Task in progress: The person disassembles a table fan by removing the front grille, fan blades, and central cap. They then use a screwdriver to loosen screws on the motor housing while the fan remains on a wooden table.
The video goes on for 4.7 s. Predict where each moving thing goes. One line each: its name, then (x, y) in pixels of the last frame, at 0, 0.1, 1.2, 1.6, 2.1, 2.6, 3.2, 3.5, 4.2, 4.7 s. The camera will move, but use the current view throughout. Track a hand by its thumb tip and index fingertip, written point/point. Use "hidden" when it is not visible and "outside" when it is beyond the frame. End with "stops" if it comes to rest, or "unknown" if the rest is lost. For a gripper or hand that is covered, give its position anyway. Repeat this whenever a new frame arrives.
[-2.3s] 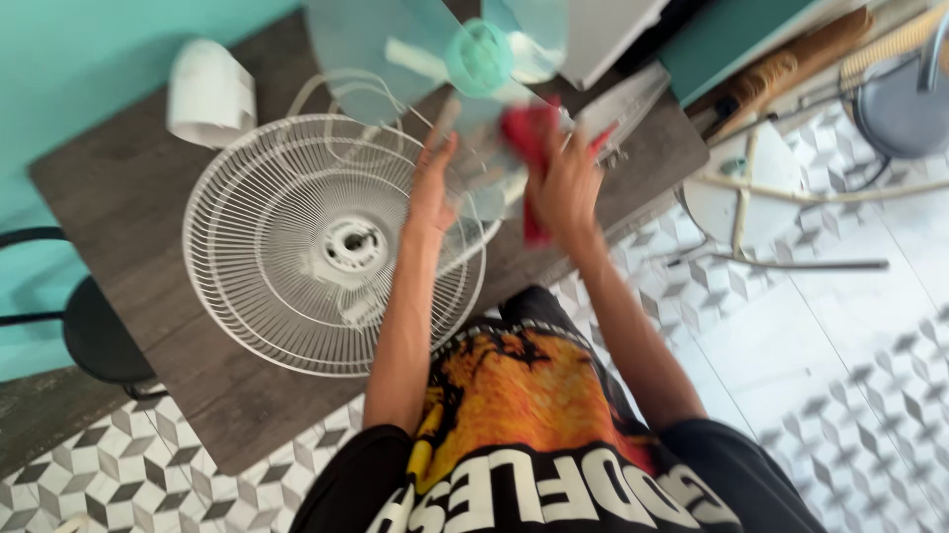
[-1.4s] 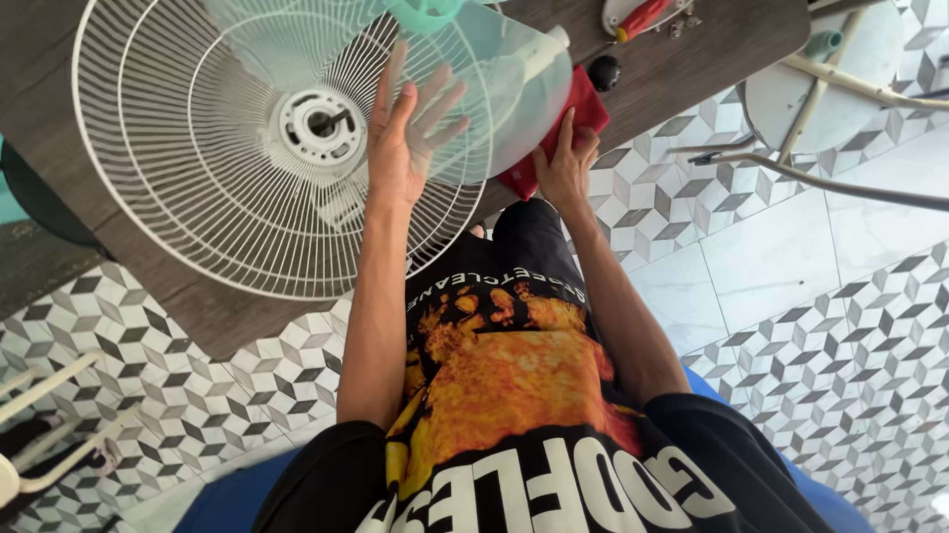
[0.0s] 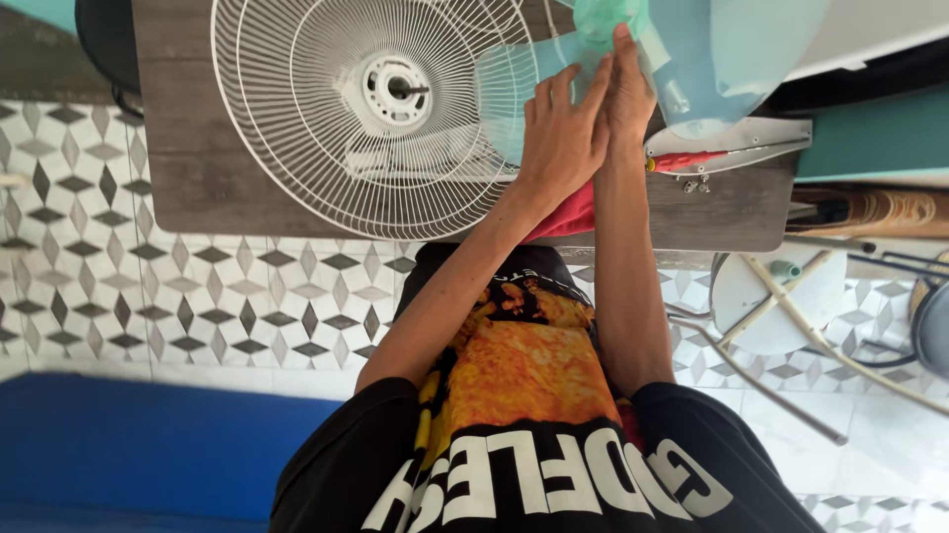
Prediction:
translucent green fan blade: (611, 18) (611, 17) (500, 103) (527, 122) (509, 128) (442, 110) (428, 60) (445, 31) (500, 95) (495, 112)
white fan body with wire grille: (394, 89) (394, 89) (394, 89) (394, 89) (394, 89) (475, 134) (491, 135) (485, 131) (495, 136) (495, 136)
left hand: (599, 121)/(603, 61) (623, 124)/(606, 69) unknown
right hand: (628, 29)/(620, 37) (634, 35)/(614, 32) (523, 155)/(525, 131) (559, 177)/(557, 155) (553, 180)/(548, 163) (500, 151)/(507, 147) (500, 137)/(507, 134) (482, 133)/(497, 126) (538, 136)/(505, 134) (506, 144)/(499, 148)

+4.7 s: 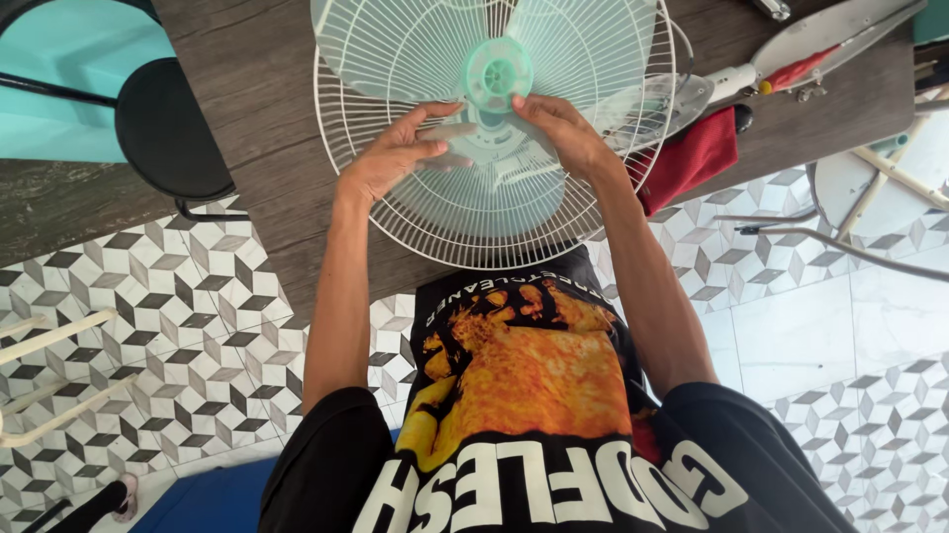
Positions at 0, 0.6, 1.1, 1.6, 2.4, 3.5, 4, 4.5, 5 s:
translucent green fan blade: (498, 76) (519, 51) (521, 62) (517, 49) (518, 54) (522, 56) stops
left hand: (449, 148)/(460, 112) (461, 109)/(472, 85) (489, 113)/(495, 87) (493, 96)/(487, 80) (478, 57)/(472, 53) (480, 63)/(462, 48) stops
right hand: (519, 105)/(512, 111) (543, 69)/(521, 79) (548, 72)/(541, 81) (541, 59)/(527, 78) (546, 70)/(532, 88) (549, 65)/(541, 82) (549, 69)/(542, 89) stops

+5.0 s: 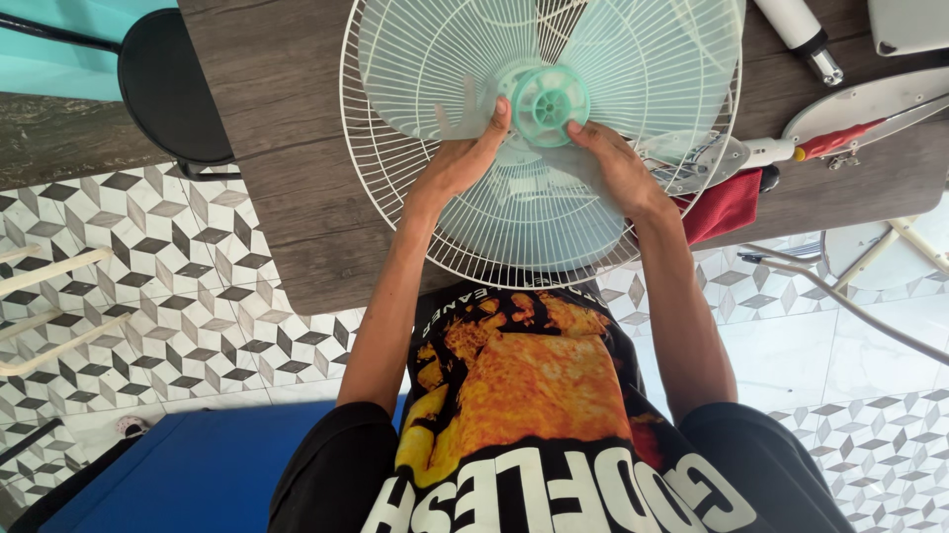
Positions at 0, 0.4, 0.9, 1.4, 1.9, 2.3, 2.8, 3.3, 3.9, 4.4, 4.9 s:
translucent green fan blade: (549, 107) (548, 103) (548, 103) (554, 97) (562, 99) (547, 106) (535, 105) (530, 98) (560, 92) (539, 80) (518, 80)
black round blade cap: (770, 178) (770, 178) (770, 178) (770, 178) (770, 178) (770, 178) (770, 178) (770, 178) (770, 178) (770, 178) (747, 170)
white fan body with wire grille: (537, 117) (537, 117) (537, 117) (537, 117) (537, 117) (526, 112) (526, 112) (563, 99) stops
left hand: (502, 109)/(487, 77) (503, 112)/(488, 76) (519, 128)/(509, 104) (516, 134)/(513, 102) (482, 152)/(474, 123) (357, 142)/(350, 121) (354, 137)/(346, 107) (410, 143)/(385, 125) (553, 93)/(559, 85) (534, 78)/(542, 71) (524, 79)/(530, 73)
right hand: (576, 123)/(556, 131) (575, 118)/(559, 133) (572, 119)/(566, 136) (576, 116)/(569, 133) (581, 115)/(561, 125) (567, 121)/(570, 138) (529, 137)/(555, 68) (507, 126)/(566, 71) (551, 138)/(592, 78) (773, 183)/(782, 176) (732, 176)/(770, 160)

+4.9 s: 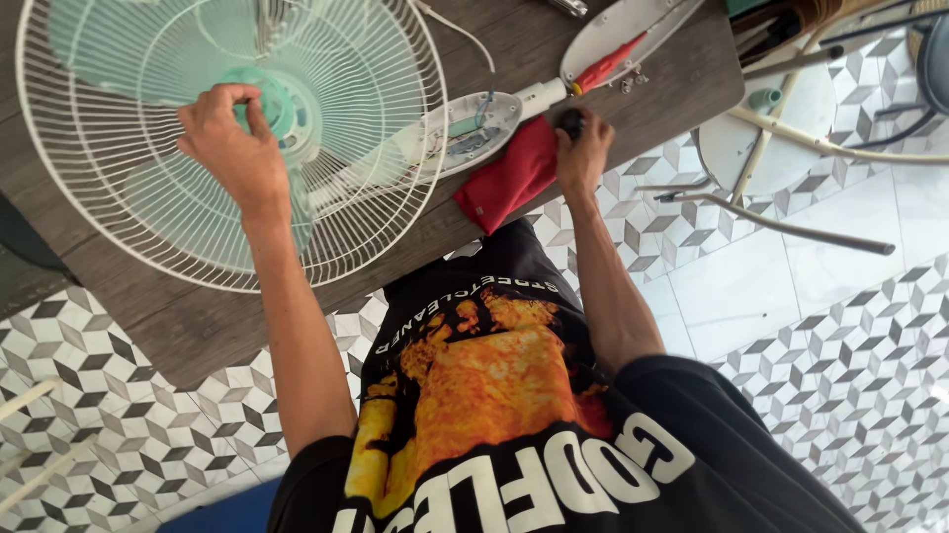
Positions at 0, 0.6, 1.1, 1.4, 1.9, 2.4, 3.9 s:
translucent green fan blade: (252, 107) (320, 90) (310, 86) (306, 81) (313, 89) stops
black round blade cap: (569, 123) (321, 86) (301, 86) (295, 75) (309, 86) (311, 84) (301, 83)
left hand: (262, 104)/(259, 97) (311, 99)/(307, 89) (321, 107)/(285, 50) (321, 120)/(275, 46) (330, 126)/(288, 59) (338, 122)/(309, 59) (333, 119)/(301, 53)
right hand: (564, 133)/(588, 107) (326, 112)/(333, 65) (312, 112)/(303, 54) (307, 109)/(296, 47) (313, 114)/(315, 62) (313, 106)/(331, 65) (318, 105)/(305, 48)

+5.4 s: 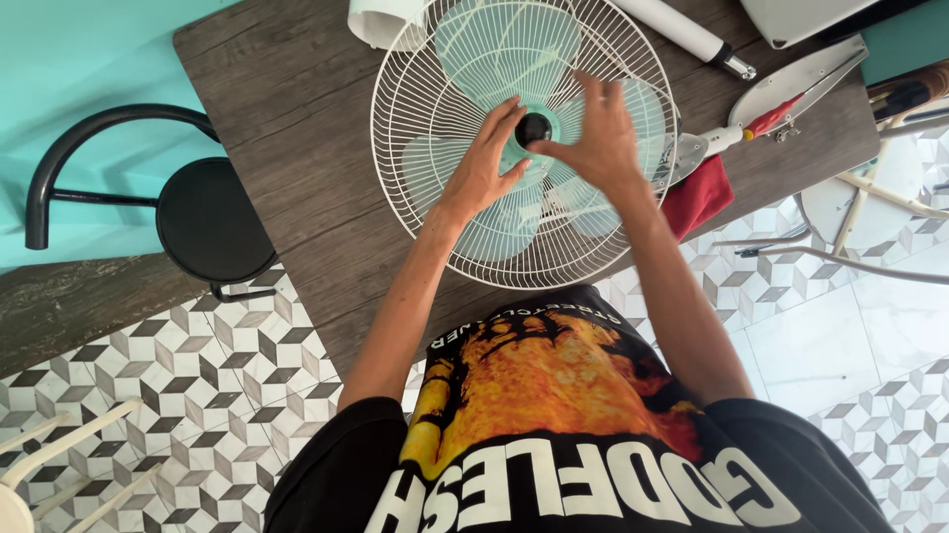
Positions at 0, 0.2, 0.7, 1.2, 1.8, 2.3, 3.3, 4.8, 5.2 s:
right hand: (549, 142)/(589, 77) (577, 118)/(601, 86) (534, 141)/(547, 107) (523, 145)/(542, 112) (517, 131)/(553, 134) (517, 144)/(538, 117) (508, 134)/(553, 131) (555, 144)/(570, 83) (561, 161)/(553, 137)

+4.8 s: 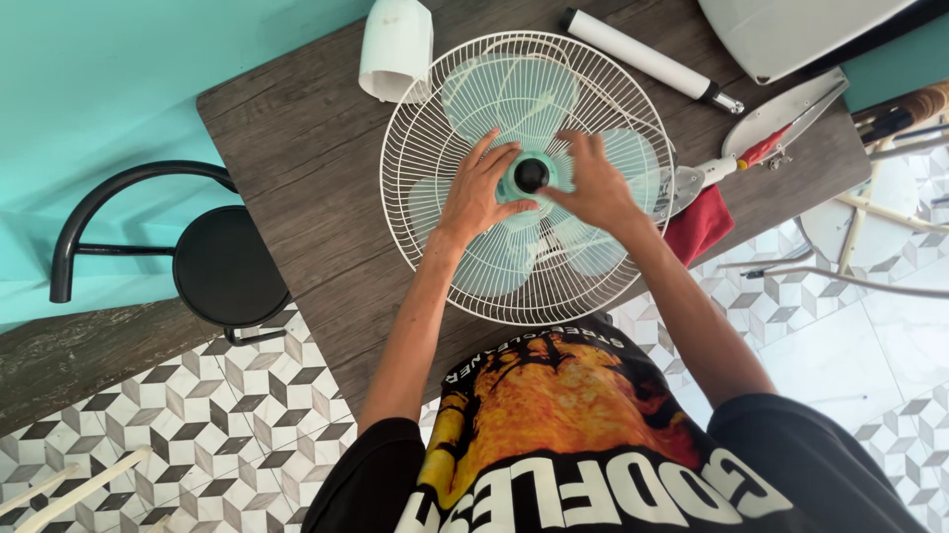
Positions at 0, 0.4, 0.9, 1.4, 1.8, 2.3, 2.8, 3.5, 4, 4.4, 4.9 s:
right hand: (555, 190)/(565, 134) (561, 206)/(553, 183) (563, 202)/(560, 172) (563, 174)/(594, 135) (577, 184)/(609, 133) (573, 179)/(598, 135) (518, 191)/(532, 162) (512, 183)/(540, 170) (528, 197)/(529, 168) (517, 170)/(555, 164) (515, 183)/(546, 169)

